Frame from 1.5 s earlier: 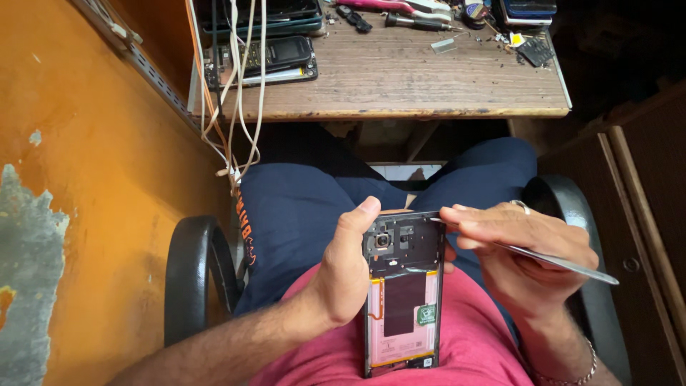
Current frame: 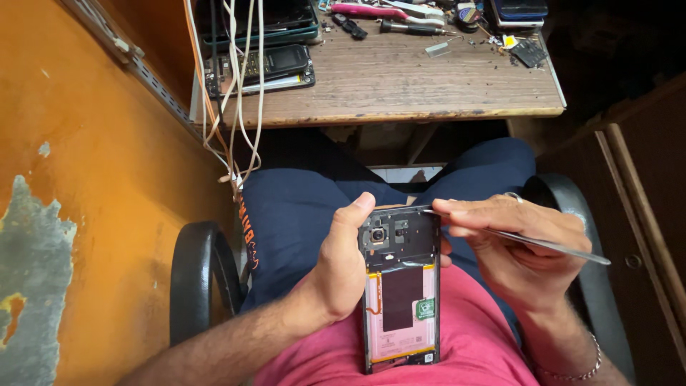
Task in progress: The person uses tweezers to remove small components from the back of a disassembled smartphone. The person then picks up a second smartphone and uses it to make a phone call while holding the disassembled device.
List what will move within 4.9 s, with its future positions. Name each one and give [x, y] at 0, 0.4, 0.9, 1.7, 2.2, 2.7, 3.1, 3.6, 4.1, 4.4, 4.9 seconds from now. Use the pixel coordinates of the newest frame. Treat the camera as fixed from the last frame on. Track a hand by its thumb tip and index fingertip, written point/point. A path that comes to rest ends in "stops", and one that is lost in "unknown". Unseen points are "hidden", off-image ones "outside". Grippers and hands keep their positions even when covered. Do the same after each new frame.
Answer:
curved metal tweezers: [518, 238] [512, 249] [508, 252] [501, 260] [506, 265] [505, 272] [496, 284] [498, 274] [508, 274] [501, 279] [475, 285]
left hand: [363, 197]/[434, 222] [367, 200]/[436, 226] [363, 205]/[433, 226] [367, 206]/[434, 232] [358, 202]/[432, 223] [361, 206]/[426, 226] [363, 214]/[435, 235] [364, 211]/[438, 239] [357, 206]/[433, 223] [362, 207]/[430, 234] [364, 212]/[427, 226]
right hand: [458, 217]/[458, 206] [455, 225]/[448, 218] [444, 232]/[448, 217] [434, 233]/[441, 224] [441, 235]/[458, 223] [438, 234]/[458, 227] [429, 240]/[447, 238] [437, 244]/[453, 239] [445, 245]/[465, 241] [437, 240]/[458, 237] [418, 243]/[436, 245]

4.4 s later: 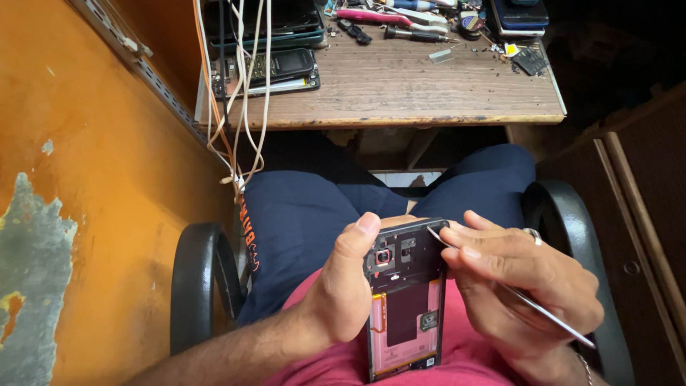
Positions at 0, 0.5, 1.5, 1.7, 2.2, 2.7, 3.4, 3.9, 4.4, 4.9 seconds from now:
curved metal tweezers: [511, 289] [486, 295] [509, 293] [503, 293] [484, 302] [495, 296] [476, 303] [494, 294] [499, 292] [499, 296]
left hand: [371, 216]/[438, 243] [374, 221]/[435, 235] [365, 212]/[431, 233] [368, 213]/[433, 233] [374, 219]/[435, 238] [366, 216]/[433, 241] [372, 221]/[431, 238] [371, 214]/[432, 228] stops
right hand: [447, 250]/[468, 247] [427, 252]/[446, 255] [446, 252]/[469, 250] [442, 247]/[462, 248] [424, 244]/[445, 254] [431, 251]/[452, 258] [422, 247]/[441, 257] [432, 255]/[453, 252] [441, 246]/[462, 250] [439, 262]/[459, 256]

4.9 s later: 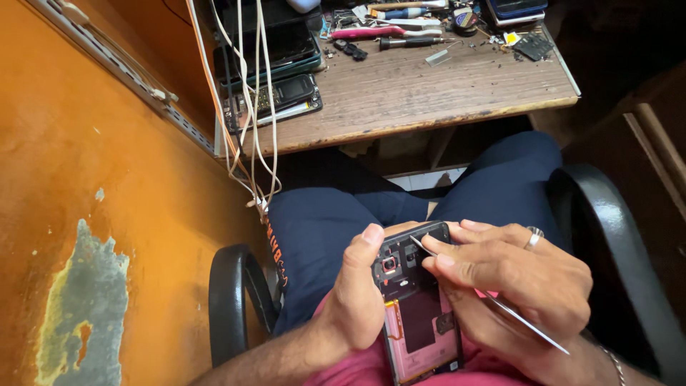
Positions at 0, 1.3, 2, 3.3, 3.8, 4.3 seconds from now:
disassembled smartphone with exposed pink battery: [417, 302] [416, 305] [418, 305] [412, 298] [411, 301] [400, 306]
curved metal tweezers: [490, 297] [505, 293] [476, 218] [557, 59] [493, 223] [479, 233]
left hand: [372, 227]/[433, 236] [374, 231]/[439, 245] [376, 220]/[448, 237] [367, 212]/[445, 230] [367, 218]/[441, 240] [366, 225]/[437, 263]
right hand: [431, 268]/[447, 261] [436, 263]/[457, 257] [436, 232]/[427, 210] [519, 62]/[518, 59] [440, 232]/[444, 223] [440, 246]/[429, 232]

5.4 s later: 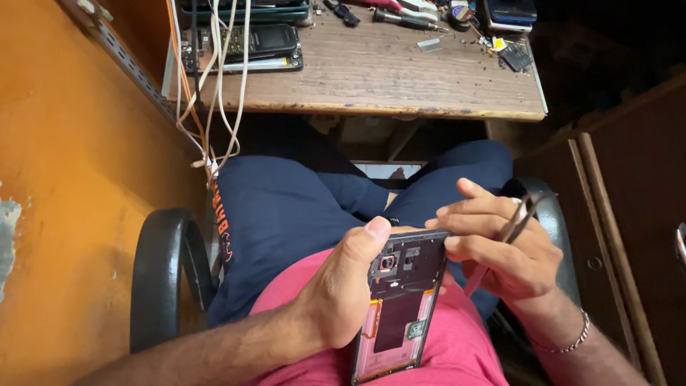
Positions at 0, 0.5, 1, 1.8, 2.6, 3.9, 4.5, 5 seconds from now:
curved metal tweezers: [501, 242] [500, 243] [491, 239] [500, 248] [505, 256] [470, 236] stops
left hand: [375, 219]/[442, 271] [369, 214]/[436, 271] [376, 219]/[436, 281] [374, 216]/[437, 276] [374, 219]/[440, 269] [364, 211]/[428, 253] [364, 213]/[430, 253] [367, 212]/[426, 258]
right hand: [438, 248]/[454, 239] [438, 241]/[447, 235] [447, 223]/[450, 231] [436, 235]/[444, 227] [442, 246]/[453, 236] [438, 223]/[429, 220] [443, 232]/[429, 222] [437, 220]/[428, 221]

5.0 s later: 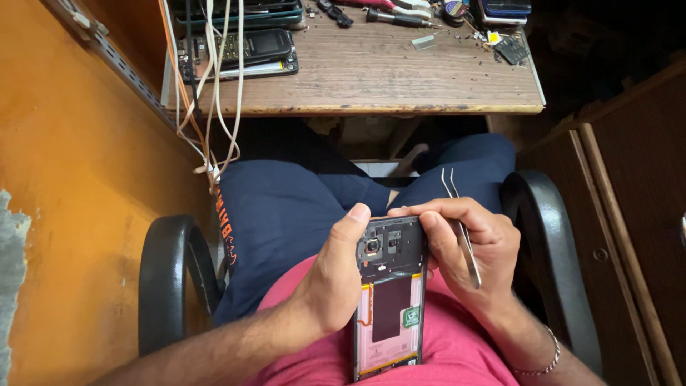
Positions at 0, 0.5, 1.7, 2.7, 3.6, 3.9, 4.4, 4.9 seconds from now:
disassembled smartphone with exposed pink battery: [389, 295] [388, 294] [389, 296] [388, 293] [388, 291] [388, 292] [393, 292] [368, 304]
curved metal tweezers: [462, 226] [469, 221] [478, 234] [471, 234] [541, 225] [521, 211] [532, 179] [503, 257]
left hand: [357, 207]/[418, 251] [353, 205]/[423, 244] [359, 204]/[423, 252] [357, 207]/[420, 251] [352, 203]/[424, 232] [354, 205]/[425, 232] [349, 197]/[445, 223] [363, 188]/[439, 247]
right hand: [428, 213]/[420, 214] [436, 223]/[421, 213] [421, 232]/[425, 217] [417, 234]/[422, 214] [495, 221]/[502, 212] [468, 216]/[466, 197] [569, 187]/[507, 167] [479, 254]/[489, 210]

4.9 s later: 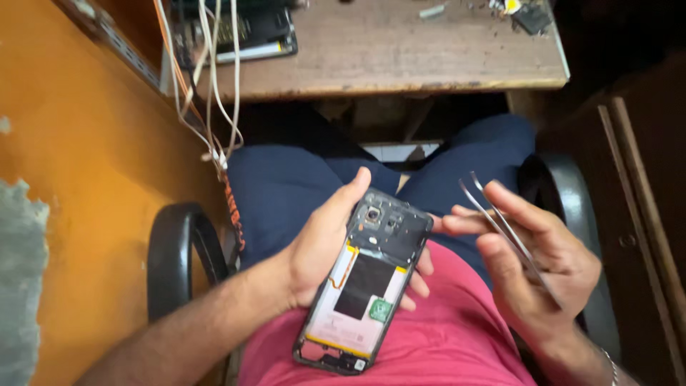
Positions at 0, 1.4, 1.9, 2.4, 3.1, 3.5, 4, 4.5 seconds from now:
disassembled smartphone with exposed pink battery: [364, 284] [375, 271] [383, 239] [391, 208] [383, 270] stops
curved metal tweezers: [510, 238] [521, 241] [538, 227] [554, 214] [545, 213] [532, 226] [518, 214] [565, 170]
left hand: [362, 164]/[442, 227] [368, 187]/[419, 245] unknown
right hand: [484, 235]/[497, 187] [437, 220]/[445, 222] [502, 201]/[499, 193] [460, 206]/[477, 202] [472, 206]/[483, 197] [464, 203]/[475, 199] [462, 207]/[472, 204] [519, 175]/[511, 165]

